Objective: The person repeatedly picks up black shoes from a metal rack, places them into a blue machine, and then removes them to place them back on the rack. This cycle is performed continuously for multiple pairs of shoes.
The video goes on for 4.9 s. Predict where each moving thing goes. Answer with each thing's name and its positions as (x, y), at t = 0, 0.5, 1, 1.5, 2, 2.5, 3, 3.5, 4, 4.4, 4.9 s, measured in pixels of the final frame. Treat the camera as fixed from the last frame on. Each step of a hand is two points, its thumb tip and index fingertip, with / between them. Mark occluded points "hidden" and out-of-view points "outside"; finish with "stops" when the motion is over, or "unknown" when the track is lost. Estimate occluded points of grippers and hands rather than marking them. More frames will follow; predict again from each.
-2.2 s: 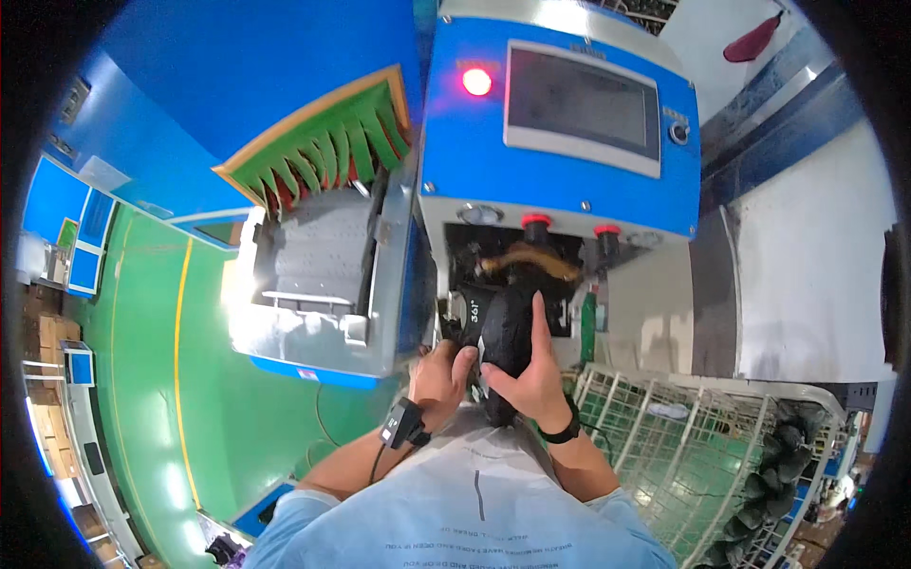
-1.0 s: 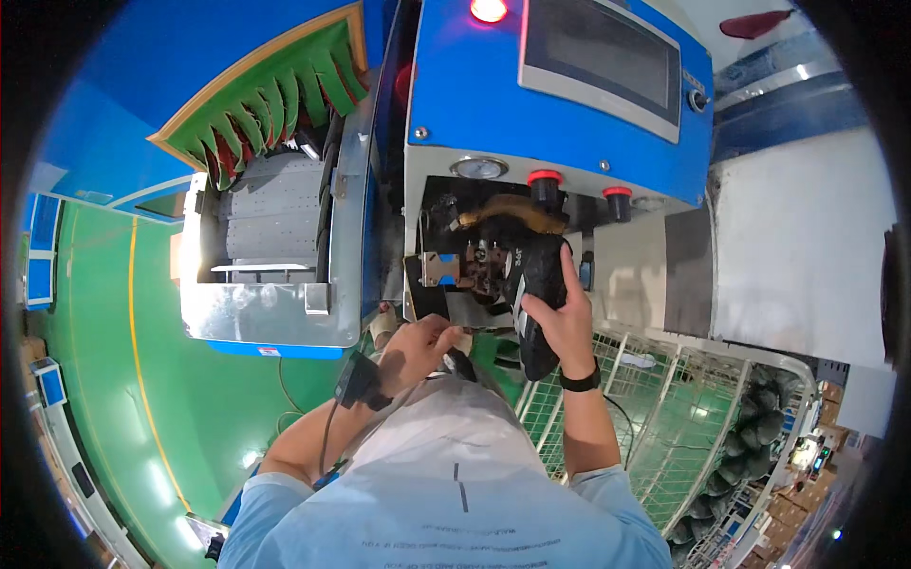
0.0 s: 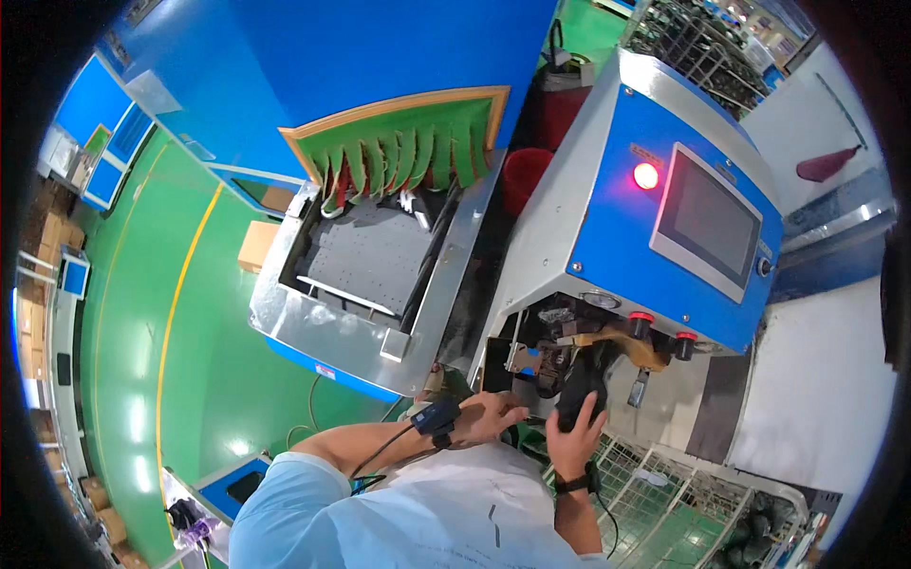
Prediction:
black sneaker with white stripe: (579, 391) (510, 442) (539, 470) (435, 399) (317, 320) stops
black sneaker with white stripe: (333, 202) (333, 202) (333, 202) (333, 202) (333, 202) (307, 188) (481, 376) (593, 457) (592, 385) (582, 377) (591, 404)
dark green shoe last: (605, 356) (563, 379) outside hidden hidden hidden hidden hidden hidden hidden hidden
green shoe last: hidden hidden hidden hidden hidden (317, 202) (458, 348) hidden hidden hidden (602, 357)
left hand: (525, 412)/(517, 412) (503, 430)/(507, 432) (524, 453)/(516, 428) (380, 385)/(390, 372) (327, 313)/(314, 315) (341, 217)/(325, 212) (452, 412)/(463, 376) (512, 499)/(505, 496) (519, 409)/(515, 408) (514, 390)/(506, 394) (550, 407)/(542, 420)
right hand: (558, 414)/(593, 391) (543, 412)/(560, 393) outside outside (581, 458)/(588, 444) (536, 457)/(544, 442) (499, 387)/(499, 353) (589, 455)/(600, 419) (571, 387)/(600, 345) (579, 365)/(607, 333) (565, 425)/(600, 405)

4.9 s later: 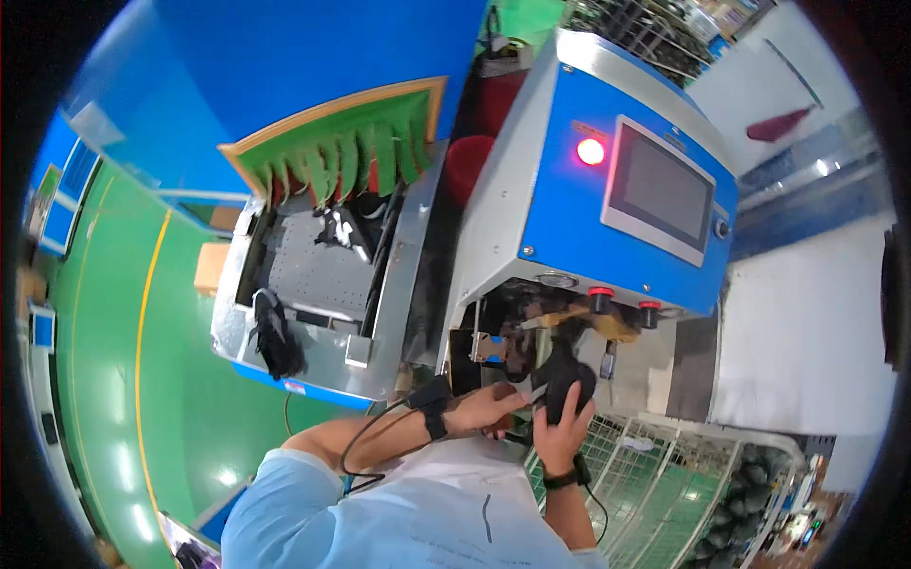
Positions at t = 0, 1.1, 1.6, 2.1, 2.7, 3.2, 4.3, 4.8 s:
black sneaker with white stripe: (275, 334) (275, 334) (275, 334) (262, 377) outside hidden hidden hidden
black sneaker with white stripe: (564, 384) (524, 445) (354, 348) (284, 373) outside hidden hidden hidden
black sneaker with white stripe: (346, 230) (346, 230) (346, 230) (346, 230) (346, 230) (343, 232) (526, 407) (573, 403)
green shoe last: (568, 336) outside hidden hidden hidden hidden hidden hidden
left hand: (523, 392)/(517, 406) (509, 427)/(500, 419) (324, 387)/(319, 377) (293, 409)/(284, 411) outside (376, 243)/(336, 242) (496, 410)/(483, 409) (497, 422)/(481, 427)
right hand: (541, 408)/(573, 383) outside (705, 564)/(713, 568) (572, 401)/(576, 386) (493, 398)/(484, 381) (515, 436)/(519, 420) (518, 420)/(559, 366) (571, 387)/(593, 352)

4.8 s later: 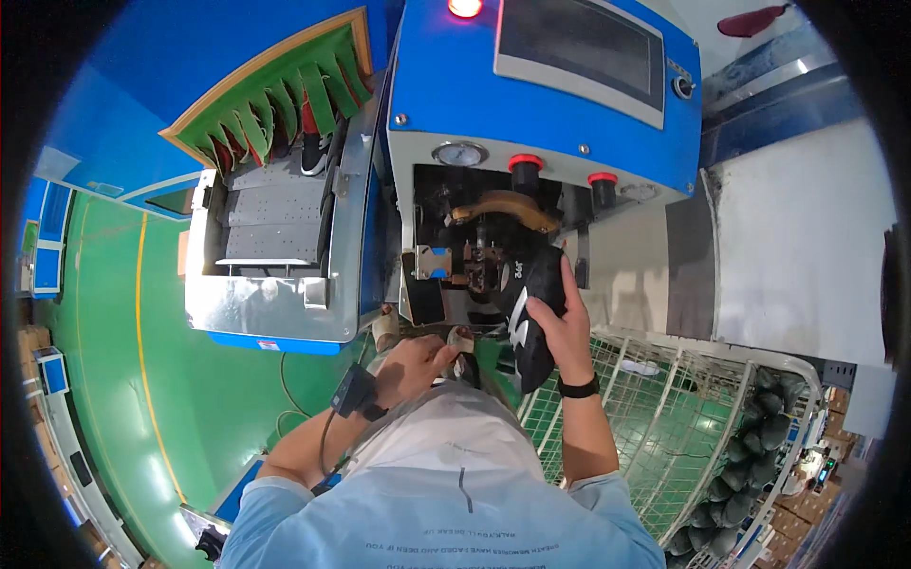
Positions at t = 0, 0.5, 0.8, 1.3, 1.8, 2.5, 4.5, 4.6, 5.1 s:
black sneaker with white stripe: (535, 316) (504, 262) (506, 253) (481, 376) (421, 348) (463, 359) (404, 328) (375, 336) (422, 358)
black sneaker with white stripe: hidden hidden hidden hidden hidden hidden (525, 336) (536, 329) (508, 256)
dark green shoe last: hidden hidden hidden (502, 276) (552, 324) (706, 552) hidden hidden hidden
left hand: (453, 346)/(441, 354) (418, 331)/(409, 338) (426, 319)/(415, 323) (484, 335)/(491, 369) (408, 327)/(410, 326) (431, 345)/(424, 334) (446, 373)/(437, 369) (450, 366)/(440, 364) (455, 310)/(453, 316)
right hand: (536, 299)/(560, 258) (498, 251)/(525, 210) (500, 259)/(531, 213) (486, 406)/(507, 356) (536, 370)/(575, 338) (689, 561)/(699, 561) (526, 324)/(522, 294) (537, 320)/(558, 279) (501, 263)/(525, 215)

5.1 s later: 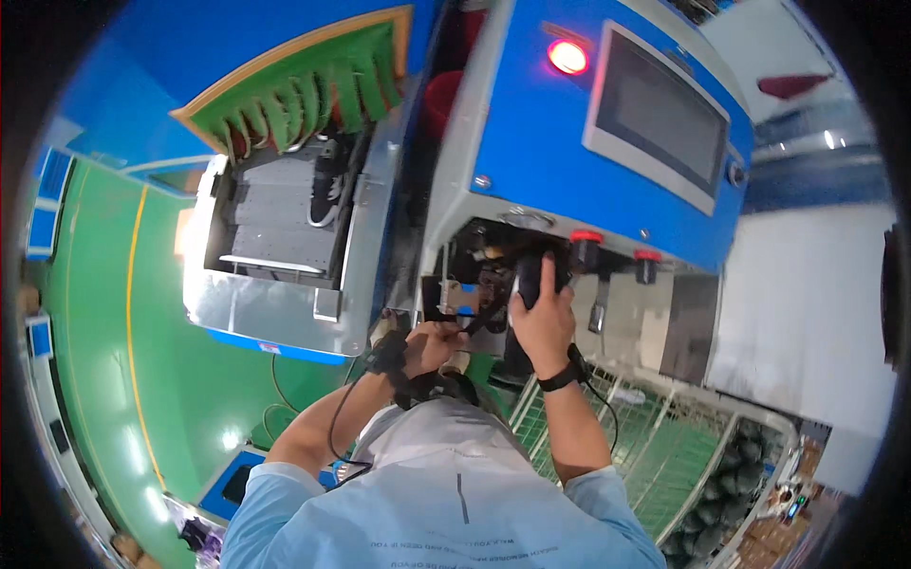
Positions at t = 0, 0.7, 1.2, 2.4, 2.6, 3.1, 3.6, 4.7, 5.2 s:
black sneaker with white stripe: (434, 387) (418, 397) (417, 402) (253, 452) (262, 550) outside hidden hidden hidden
black sneaker with white stripe: (532, 302) (529, 368) (456, 413) (291, 448) (273, 529) outside hidden hidden hidden
black sneaker with white stripe: (327, 185) (327, 185) (327, 185) (327, 185) (327, 185) (327, 185) (341, 166) (546, 391) (530, 308)
dark green shoe last: hidden (536, 298) (519, 323) hidden hidden hidden hidden hidden hidden
dark green shoe last: hidden hidden hidden hidden hidden hidden (344, 151) (531, 346) (539, 320)
left hand: (466, 338)/(463, 342) (481, 331)/(473, 351) (412, 357)/(422, 364) (311, 464)/(300, 454) (296, 532)/(288, 532) (273, 551)/(270, 554) (347, 186)/(322, 175) (460, 364)/(450, 374) (451, 365)/(442, 366)
right hand: (520, 301)/(550, 258) (502, 382)/(540, 362) (497, 352)/(514, 328) (612, 452)/(614, 430) (516, 404)/(514, 380) (466, 375)/(455, 357) (486, 404)/(491, 384) (554, 383)/(557, 343) (516, 313)/(542, 263)

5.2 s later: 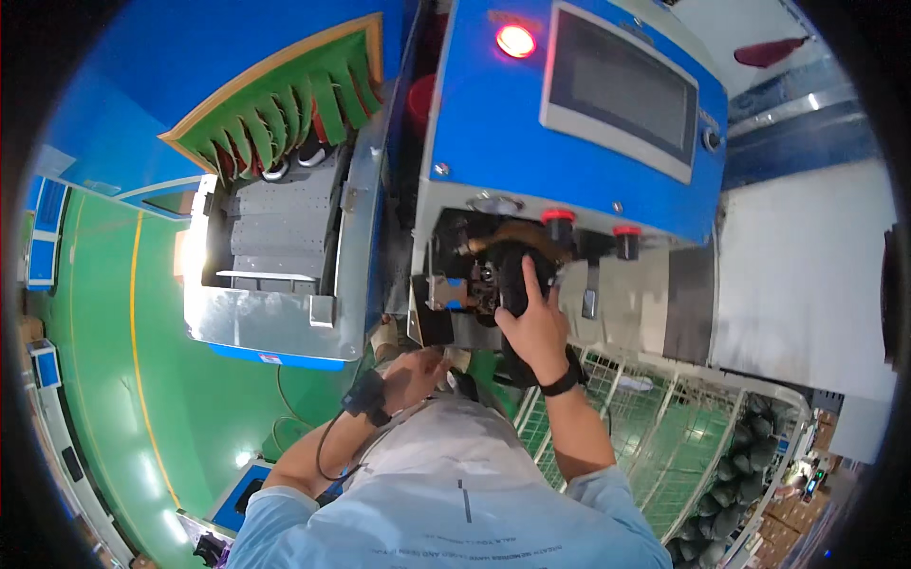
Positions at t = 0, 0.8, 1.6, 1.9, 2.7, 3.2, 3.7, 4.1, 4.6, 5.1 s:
black sneaker with white stripe: (521, 299) (526, 319) (449, 379) (503, 412) (334, 352) (223, 258) (223, 258) (309, 361) (438, 380) (435, 391)
black sneaker with white stripe: hidden hidden hidden hidden hidden hidden (262, 209) (345, 295) (540, 395) (526, 308)
dark green shoe last: (531, 310) (540, 269) (662, 491) outside hidden hidden hidden hidden hidden hidden
dark green shoe last: hidden hidden hidden hidden hidden hidden hidden (326, 296) (495, 359) hidden
left hand: (447, 361)/(439, 363) (488, 333)/(489, 344) (440, 363)/(425, 349) (501, 384)/(499, 366) (336, 314)/(335, 317) (260, 175)/(228, 190) (250, 189)/(244, 193) (294, 314)/(305, 279) (478, 416)/(461, 417) (462, 352)/(456, 350)
right hand: (508, 305)/(531, 253) (508, 353)/(534, 315) (620, 514)/(649, 510) outside (661, 521)/(651, 512) (522, 413)/(526, 405) (486, 392)/(490, 378) (374, 366)/(419, 262) (542, 352)/(524, 336) (511, 308)/(539, 255)

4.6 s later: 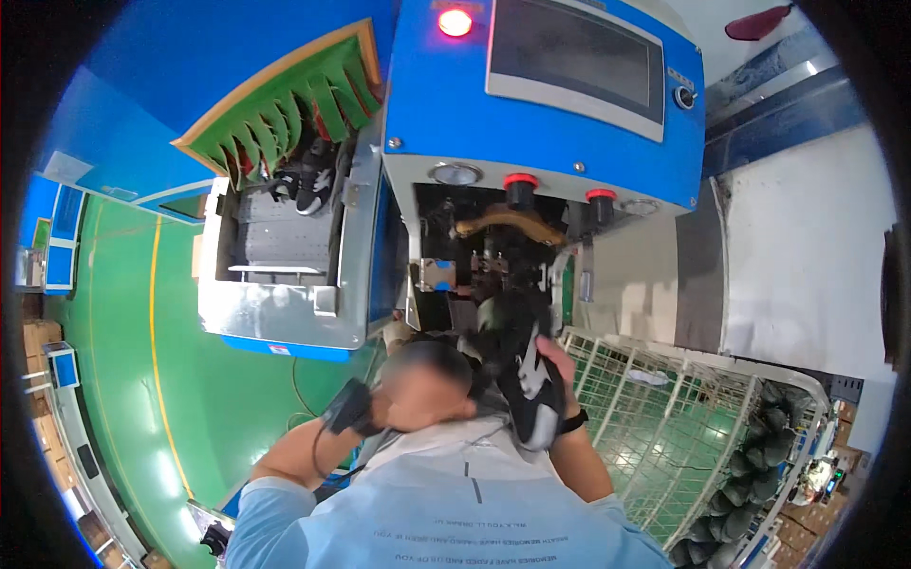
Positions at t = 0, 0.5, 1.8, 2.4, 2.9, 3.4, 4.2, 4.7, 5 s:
black sneaker with white stripe: (431, 363) (434, 377) (401, 380) hidden hidden (270, 424) outside hidden hidden
black sneaker with white stripe: (527, 373) (514, 287) (458, 395) hidden hidden (311, 427) outside hidden hidden
black sneaker with white stripe: (315, 178) (315, 178) (315, 178) (315, 178) (315, 178) (315, 178) (315, 178) (325, 185) (293, 190)
dark green shoe last: (488, 341) hidden (507, 303) outside outside hidden hidden hidden hidden
left hand: (465, 395)/(450, 397) (458, 336)/(454, 336) (457, 351)/(461, 359) (434, 329)/(435, 323) (506, 381)/(508, 365) (330, 445)/(321, 436) (289, 479)/(280, 476) (342, 189)/(320, 172) (311, 211)/(295, 198)
right hand: (533, 332)/(516, 317) (504, 290)/(529, 237) (522, 368)/(531, 350) outside outside (587, 426)/(589, 409) (442, 371)/(438, 356) (477, 397)/(482, 380) (433, 378)/(449, 344)

